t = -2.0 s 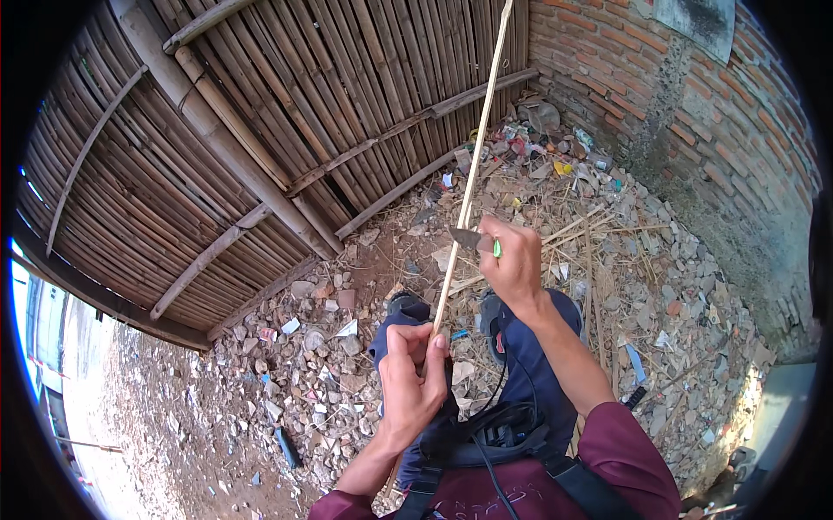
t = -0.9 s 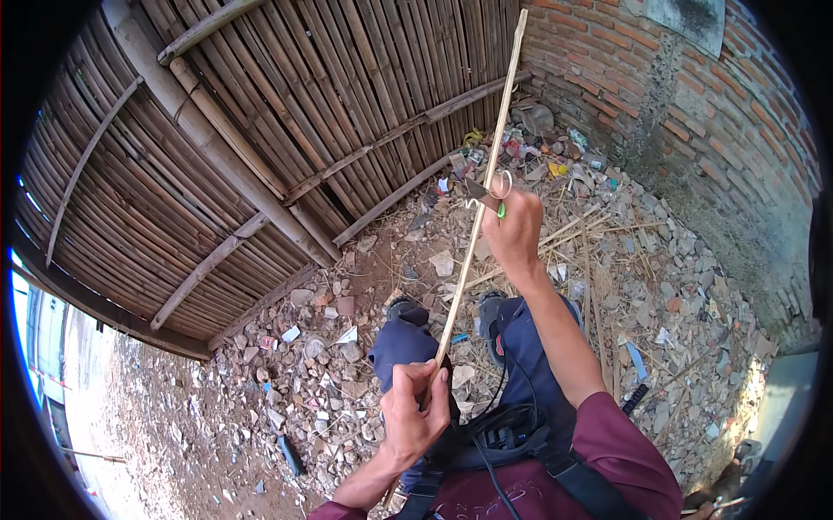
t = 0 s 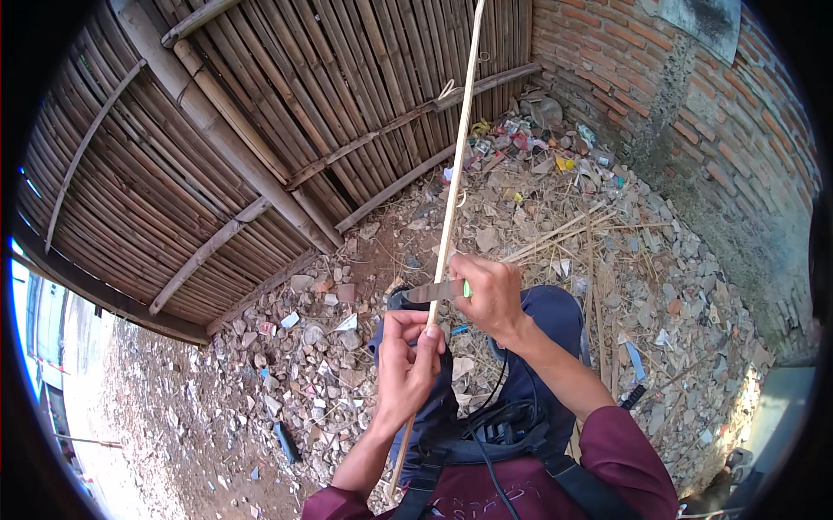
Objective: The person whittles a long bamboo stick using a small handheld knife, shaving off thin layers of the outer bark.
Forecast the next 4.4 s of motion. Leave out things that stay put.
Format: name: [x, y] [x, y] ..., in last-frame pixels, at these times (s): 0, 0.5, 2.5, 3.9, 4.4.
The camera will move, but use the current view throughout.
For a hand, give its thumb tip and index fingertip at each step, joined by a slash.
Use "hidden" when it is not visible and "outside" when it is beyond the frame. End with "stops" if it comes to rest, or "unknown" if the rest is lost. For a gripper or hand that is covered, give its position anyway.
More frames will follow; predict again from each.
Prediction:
small knife with green handle: [449, 290] [454, 277] [444, 294] [457, 278] [462, 239]
right hand: [457, 281]/[462, 275] [458, 272]/[465, 264] [455, 290]/[452, 282] [463, 260]/[470, 257] [467, 223]/[474, 223]

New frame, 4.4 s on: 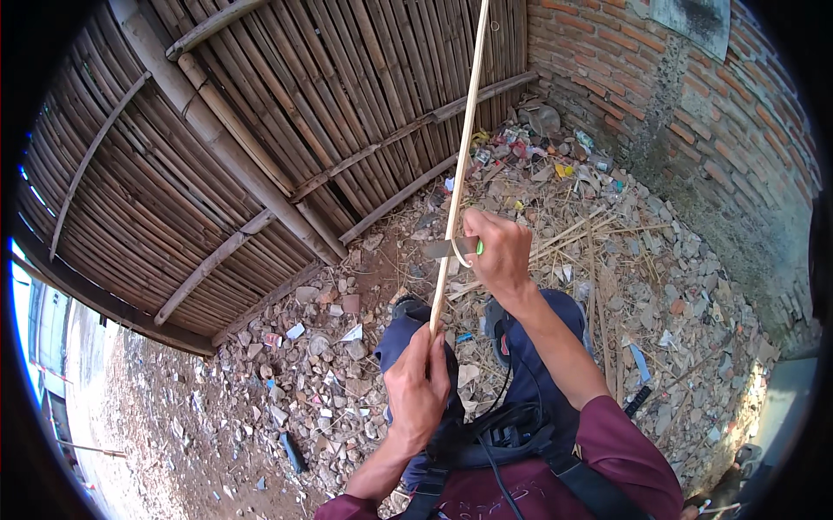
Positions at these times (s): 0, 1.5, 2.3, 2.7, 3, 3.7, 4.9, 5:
long pale bamboo stick: [457, 201] [461, 212] [481, 210] [463, 212] [485, 247] [473, 203] [470, 207] [468, 208]
small knife with green handle: [465, 246] [469, 308] [483, 263] [474, 247] [535, 157] [459, 301] [468, 290] [462, 305]
left hand: [440, 339]/[439, 326] [438, 347]/[450, 360] [453, 354]/[454, 364] [440, 360]/[439, 368] [440, 393]/[440, 401] [450, 339]/[455, 330] [445, 346]/[452, 335] [444, 346]/[456, 344]
right hand: [469, 230]/[476, 230] [477, 298]/[480, 298] [490, 252]/[493, 249] [483, 233]/[486, 232] [534, 165]/[527, 167] [467, 296]/[472, 283] [477, 275]/[481, 271] [471, 292]/[477, 285]

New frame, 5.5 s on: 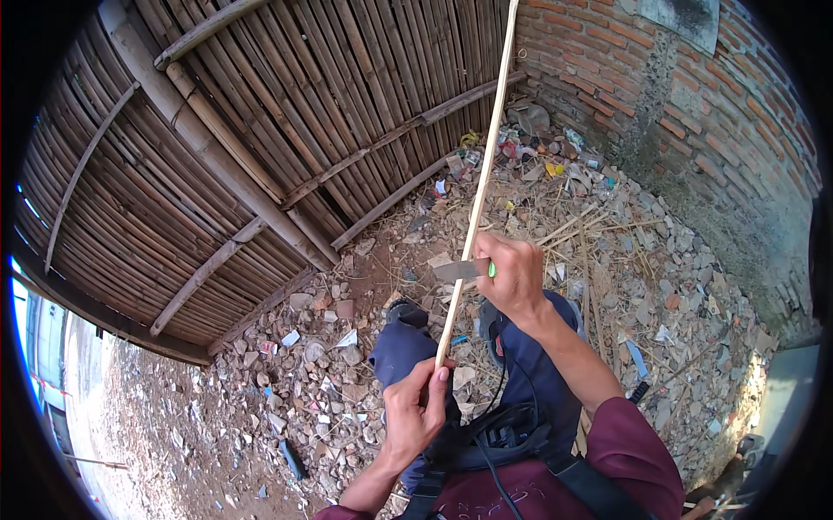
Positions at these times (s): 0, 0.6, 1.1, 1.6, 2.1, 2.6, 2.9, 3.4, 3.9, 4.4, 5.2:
long pale bamboo stick: [475, 218] [470, 218] [448, 259] [463, 246] [474, 251] [469, 244] [463, 231] [461, 234] [460, 229] [457, 233] [469, 253]
small knife with green handle: [474, 268] [487, 203] [534, 162] [524, 168] [536, 172] [540, 171] [498, 196] [473, 217] [469, 213] [473, 208] [516, 181]
left hand: [441, 369]/[447, 364] [431, 388]/[436, 382] [416, 403]/[426, 407] [419, 383]/[430, 391] [426, 380]/[417, 361] [463, 270]/[468, 278] [463, 239]/[470, 247] [461, 244]/[467, 249] [460, 242]/[462, 243] [454, 262]/[456, 262] [447, 325]/[450, 325]
right hand: [482, 258]/[486, 255] [496, 196]/[496, 196] [528, 166]/[517, 175] [498, 173]/[482, 178] [513, 174]/[496, 177] [512, 172]/[496, 167] [498, 197]/[487, 195] [488, 219]/[479, 217] [481, 213]/[476, 209] [482, 201]/[479, 201] [511, 183]/[504, 182]

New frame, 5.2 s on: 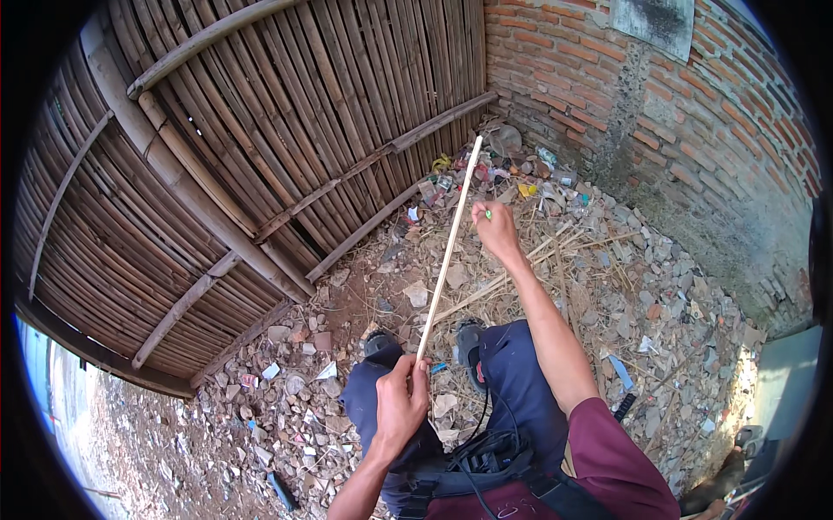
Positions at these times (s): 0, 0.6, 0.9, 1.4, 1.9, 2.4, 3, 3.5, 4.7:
long pale bamboo stick: [439, 291] [420, 272] [418, 276] [417, 279] [446, 301] [429, 292] [417, 288] [415, 273] [449, 298]
small knife with green handle: [485, 211] [433, 258] [428, 264] [435, 247] [498, 206] [455, 239] [426, 274] [421, 281] [484, 211]
left hand: [421, 365]/[424, 363] [414, 291]/[435, 298] [414, 293]/[433, 301] [412, 312]/[425, 319] [419, 384]/[428, 388] [417, 361]/[418, 362] [413, 327]/[405, 311] [415, 311]/[412, 299] [433, 370]/[435, 355]
right hand: [480, 213]/[473, 212] [441, 253]/[438, 252] [439, 260]/[434, 259] [440, 239]/[440, 240] [496, 204]/[495, 194] [456, 228]/[453, 232] [429, 259]/[432, 259] [421, 271]/[426, 267] [481, 209]/[476, 205]

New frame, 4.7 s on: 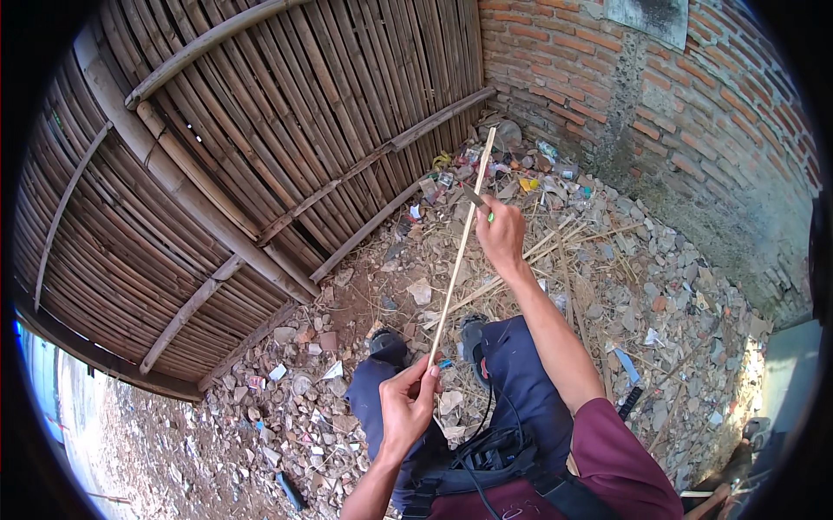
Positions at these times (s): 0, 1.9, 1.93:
long pale bamboo stick: [449, 294] [426, 280] [426, 282]
small knife with green handle: [483, 207] [443, 251] [446, 250]
left hand: [434, 367]/[436, 351] [417, 354]/[417, 336] [418, 356]/[418, 338]
right hand: [480, 205]/[475, 200] [442, 242]/[443, 248] [446, 239]/[447, 246]

